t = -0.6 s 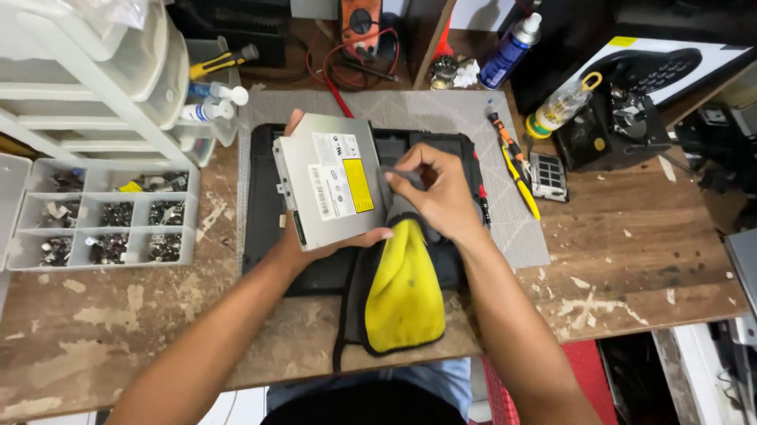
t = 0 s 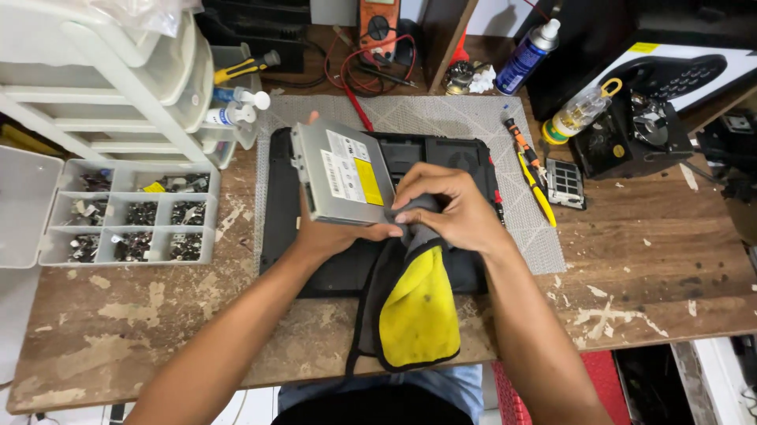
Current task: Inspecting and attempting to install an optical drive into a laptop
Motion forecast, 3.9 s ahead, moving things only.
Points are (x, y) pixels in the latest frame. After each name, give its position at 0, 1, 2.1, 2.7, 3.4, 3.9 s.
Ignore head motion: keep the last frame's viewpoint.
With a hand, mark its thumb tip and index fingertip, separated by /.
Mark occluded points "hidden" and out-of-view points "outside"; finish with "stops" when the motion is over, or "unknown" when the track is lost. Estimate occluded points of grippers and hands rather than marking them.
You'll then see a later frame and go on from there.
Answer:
silver optical drive with yellow label: (343, 174) (342, 187) (311, 172) (304, 169) (356, 196) (330, 196)
yellow and gray microfiber cloth: (414, 293) (393, 251) (372, 292) (368, 290) (391, 264) (355, 273)
left hand: (392, 253)/(374, 160) (361, 251)/(357, 200) (252, 168)/(354, 133) (239, 167)/(334, 118) (317, 179)/(378, 164) (331, 164)/(376, 178)
right hand: (393, 219)/(394, 208) (366, 126)/(373, 123) (314, 223)/(310, 219) (338, 207)/(332, 213) (395, 149)/(393, 143) (336, 154)/(332, 160)

